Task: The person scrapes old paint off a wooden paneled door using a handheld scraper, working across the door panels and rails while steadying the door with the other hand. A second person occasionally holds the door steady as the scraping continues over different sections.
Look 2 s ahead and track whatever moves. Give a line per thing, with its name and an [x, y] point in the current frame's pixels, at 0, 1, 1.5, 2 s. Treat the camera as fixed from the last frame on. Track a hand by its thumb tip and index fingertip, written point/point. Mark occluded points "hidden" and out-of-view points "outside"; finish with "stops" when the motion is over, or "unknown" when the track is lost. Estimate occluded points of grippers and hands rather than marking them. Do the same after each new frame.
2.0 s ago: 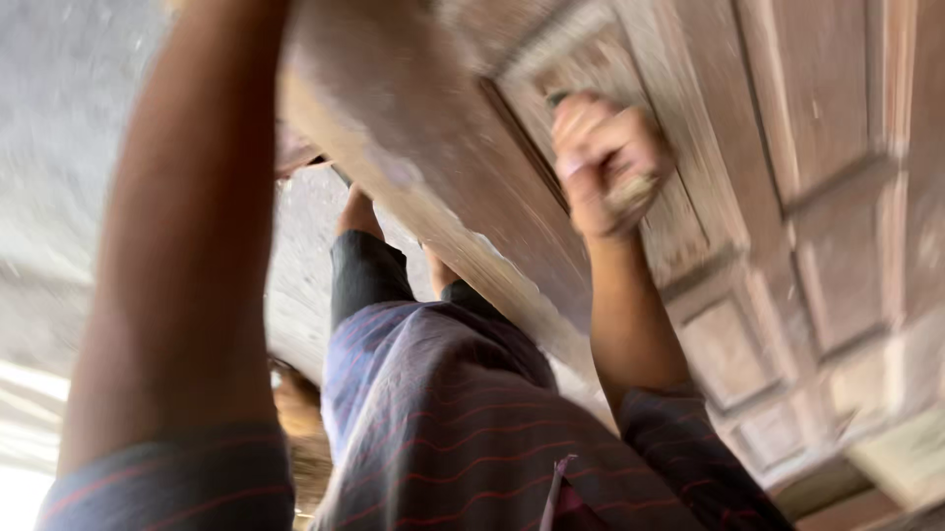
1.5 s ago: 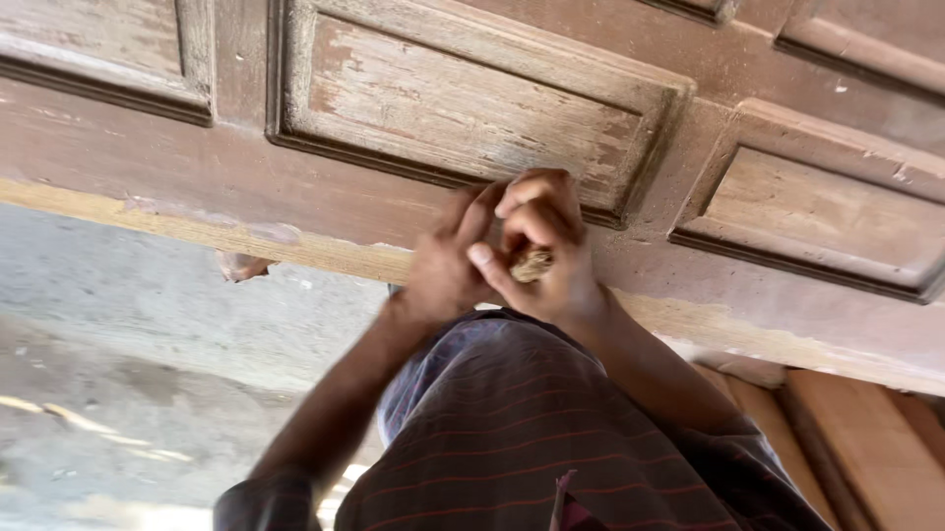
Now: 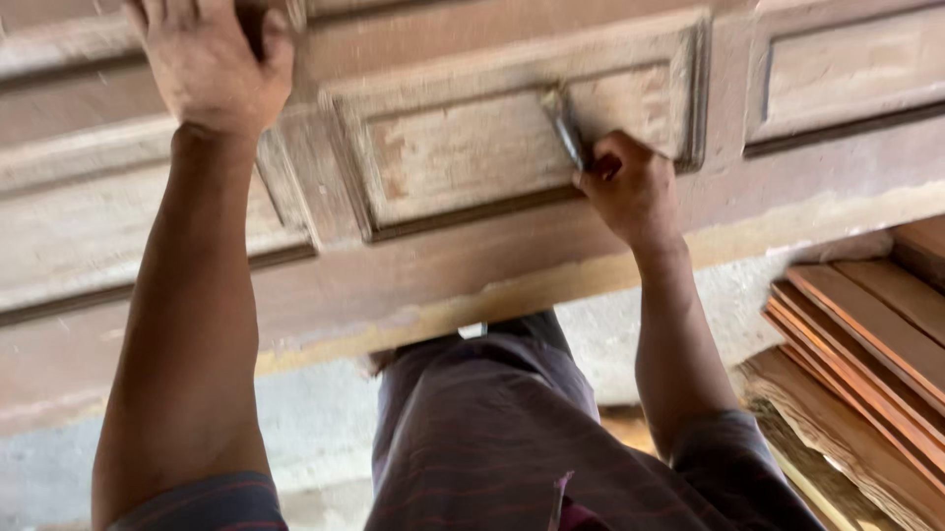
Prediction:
wooden-handled metal scraper: [570, 136] [685, 82] [608, 94] [581, 144]
left hand: [264, 26]/outside [242, 14]/outside [237, 11]/outside [247, 2]/outside
right hand: [582, 174]/[596, 161] [701, 49]/[704, 30] [608, 43]/[604, 42] [578, 102]/[551, 104]

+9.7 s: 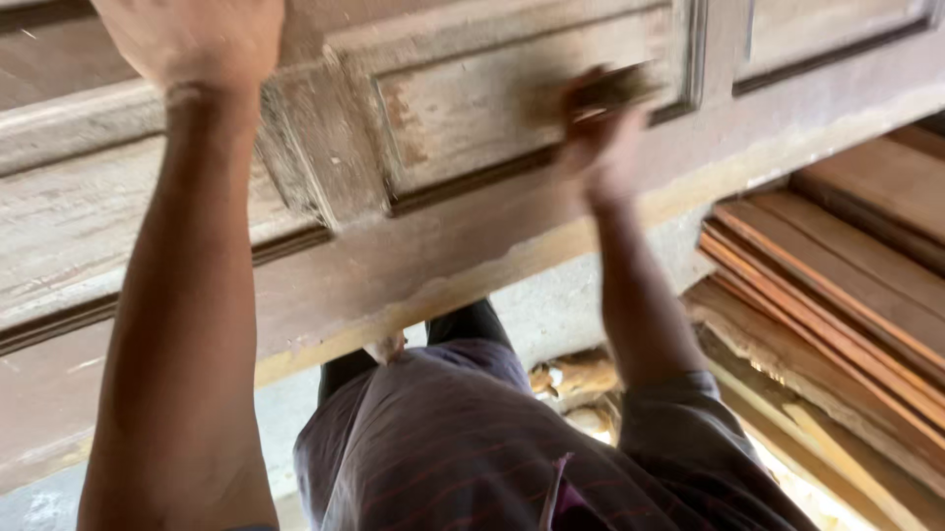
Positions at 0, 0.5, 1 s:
wooden-handled metal scraper: [605, 94] [635, 162] outside
right hand: [599, 61]/[586, 79] [595, 158]/[602, 145] outside

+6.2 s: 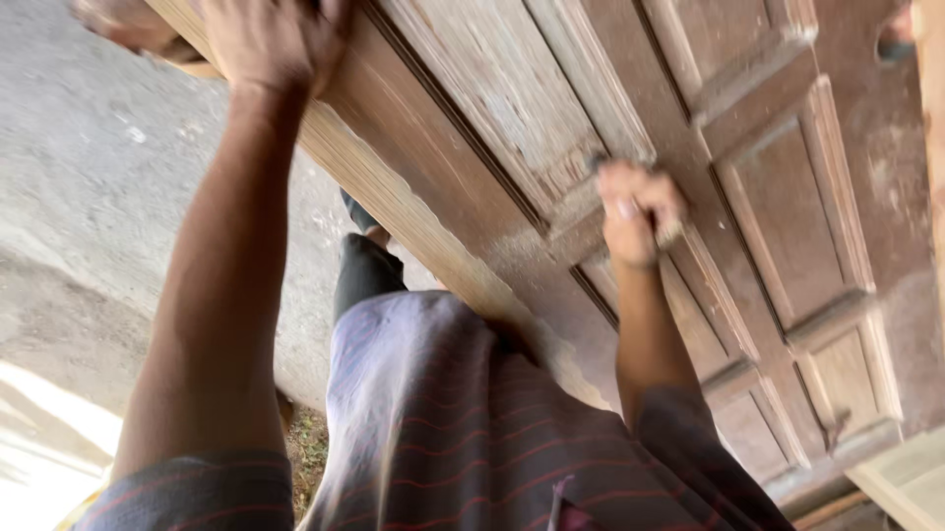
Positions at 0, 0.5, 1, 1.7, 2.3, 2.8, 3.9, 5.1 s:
wooden-handled metal scraper: [638, 202] [655, 198] [623, 154] outside [600, 160] [633, 310] [605, 311] [622, 244]
right hand: [626, 188]/[639, 202] [636, 179]/[645, 188] [624, 166]/[630, 173] outside [575, 135]/[585, 140] [617, 290]/[631, 286] [571, 296]/[578, 298] [591, 220]/[598, 232]

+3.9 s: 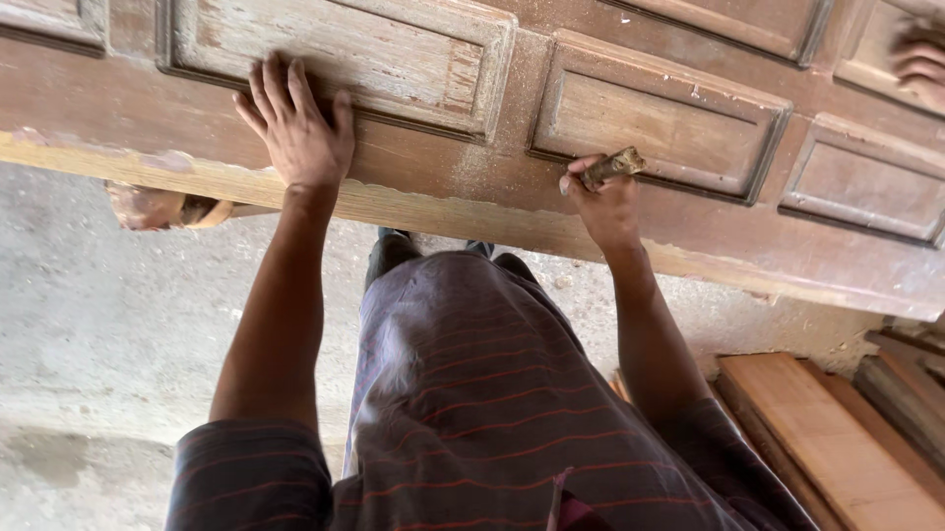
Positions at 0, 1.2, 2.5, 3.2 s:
wooden-handled metal scraper: [604, 171] [569, 107] [571, 60] [550, 112]
right hand: [568, 182]/[573, 178] [529, 110]/[544, 115] [537, 95]/[547, 97] [523, 88]/[533, 107]

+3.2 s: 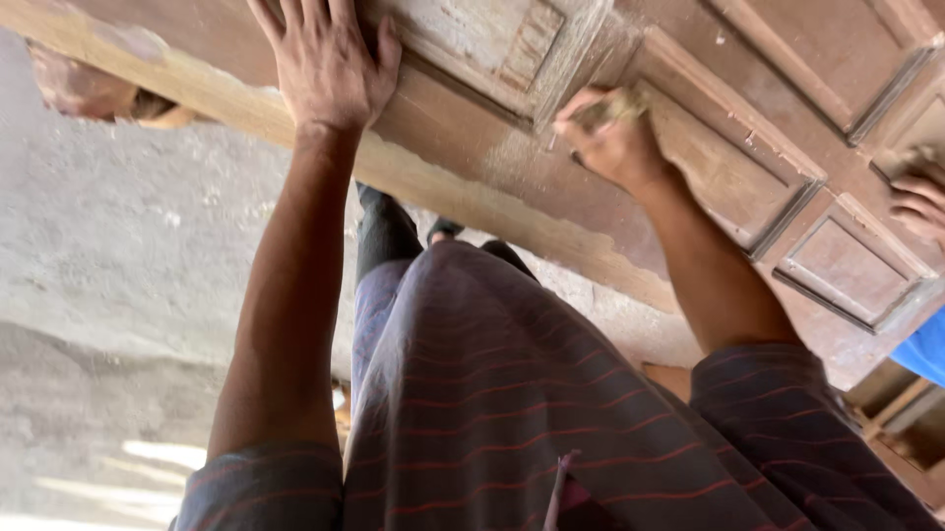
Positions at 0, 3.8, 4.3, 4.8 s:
wooden-handled metal scraper: [602, 115] [574, 18] [580, 127] [589, 119]
right hand: [583, 78]/[586, 102] [581, 8]/outside [566, 114]/[584, 125] [575, 119]/[590, 132]

